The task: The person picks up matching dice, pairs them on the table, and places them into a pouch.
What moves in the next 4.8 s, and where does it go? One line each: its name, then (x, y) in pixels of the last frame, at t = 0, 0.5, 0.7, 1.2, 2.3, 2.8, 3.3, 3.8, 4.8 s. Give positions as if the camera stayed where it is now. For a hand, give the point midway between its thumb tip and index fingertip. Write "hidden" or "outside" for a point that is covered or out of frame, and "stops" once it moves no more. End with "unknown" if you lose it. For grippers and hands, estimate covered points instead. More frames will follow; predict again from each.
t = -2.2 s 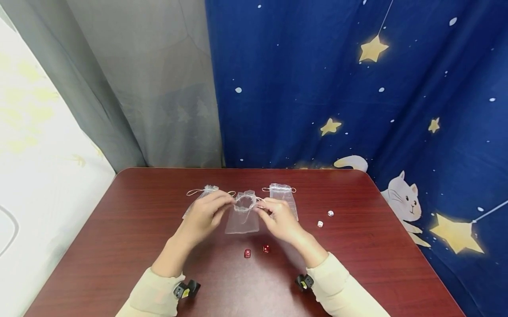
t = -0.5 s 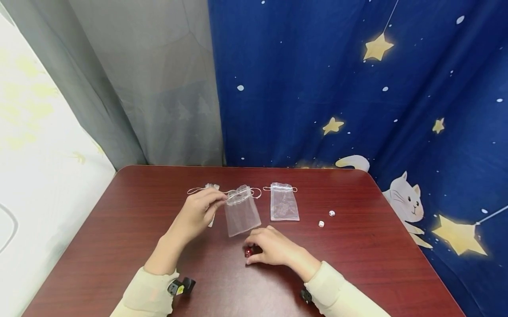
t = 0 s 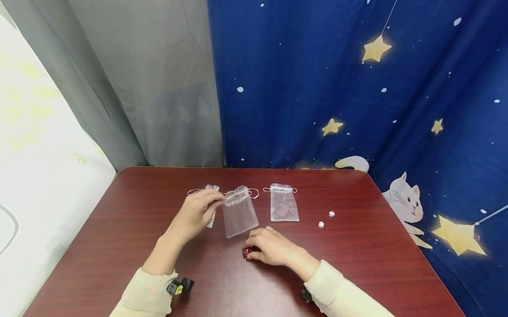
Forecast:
sheer white drawstring pouch: (240, 214) (238, 215) (239, 216) (248, 220) (242, 217) stops
red die: (247, 252) (254, 217) (256, 200) (246, 194) (239, 232) stops
left hand: (219, 202) (219, 203) (220, 204) (229, 206) stops
right hand: (241, 255) (247, 221) (249, 204) (239, 198) (253, 201) (264, 203) (268, 212) (260, 232) (259, 252)

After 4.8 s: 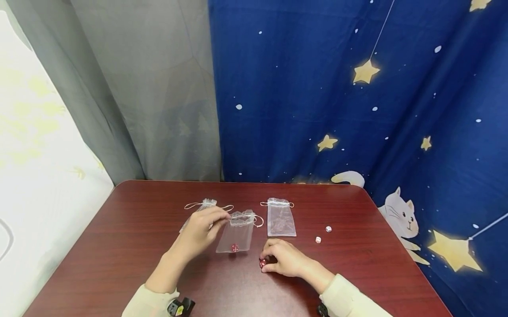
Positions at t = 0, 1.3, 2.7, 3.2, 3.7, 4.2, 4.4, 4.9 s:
sheer white drawstring pouch: (237, 232) (237, 235) (244, 238) (243, 229) (243, 221) (245, 218) (246, 217) (242, 229)
red die: (234, 247) (234, 248) (234, 248) (234, 243) (236, 234) (238, 230) (241, 226) (239, 242)
red die: (263, 262) (272, 212) (240, 250) (240, 243) (241, 234) (244, 232) (246, 229) (244, 244)
left hand: (225, 221) (224, 221) (233, 220) (230, 216) (222, 208) (213, 205) (209, 206) (207, 219)
right hand: (256, 267) (264, 216) (251, 213) (255, 220) (262, 210) (270, 203) (273, 203) (266, 208)

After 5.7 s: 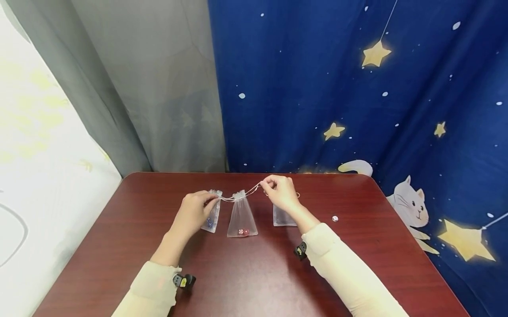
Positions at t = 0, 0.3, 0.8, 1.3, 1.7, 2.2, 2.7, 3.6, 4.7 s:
sheer white drawstring pouch: (242, 217) (238, 212) (243, 206) stops
red die: (240, 232) (235, 226) (235, 222) stops
red die: (246, 232) (240, 228) (241, 222) stops
left hand: (212, 198) (213, 189) (223, 192) (240, 197) (255, 208) (269, 220) (278, 231) (277, 237) unknown
right hand: (257, 184) (256, 181) (265, 183) (285, 184) (300, 191) (316, 197) (322, 207) (319, 224) (317, 230)

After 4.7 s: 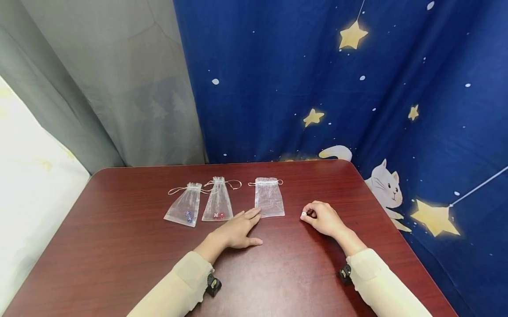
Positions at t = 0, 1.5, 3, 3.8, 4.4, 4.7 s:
white die: (304, 215) (271, 227) (269, 236) stops
right hand: (298, 218) (265, 230) (280, 209) (299, 201) (307, 205) (311, 208)

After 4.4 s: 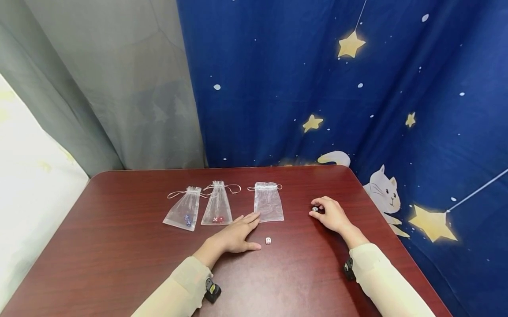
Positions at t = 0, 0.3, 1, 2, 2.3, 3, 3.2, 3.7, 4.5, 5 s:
white die: (315, 209) (315, 209) (313, 211) (294, 216) (288, 224) (280, 237) stops
right hand: (307, 210) (310, 212) (307, 214) (288, 220) (281, 228) (274, 243) (274, 241) (278, 208) (281, 192) (283, 192)

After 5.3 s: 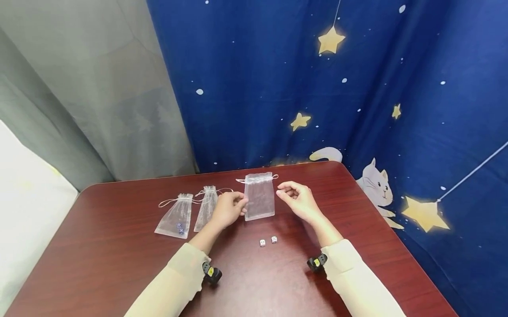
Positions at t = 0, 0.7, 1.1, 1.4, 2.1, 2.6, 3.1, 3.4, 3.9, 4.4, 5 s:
sheer white drawstring pouch: (260, 196) (252, 203) (248, 206) (244, 210) (241, 217) (236, 219) (232, 219) (228, 218) (225, 220) stops
white die: (263, 242) (263, 242) (263, 242) (263, 242) (263, 242) (263, 242) (263, 242) (263, 242) (263, 242) (262, 244) (260, 218)
left hand: (243, 201) (234, 206) (217, 193) (221, 198) (221, 206) (221, 209) (210, 207) (207, 206) stops
right hand: (273, 192) (261, 200) (258, 203) (253, 205) (245, 217) (237, 220) (243, 223) (249, 231) (252, 248) (254, 249) (252, 222)

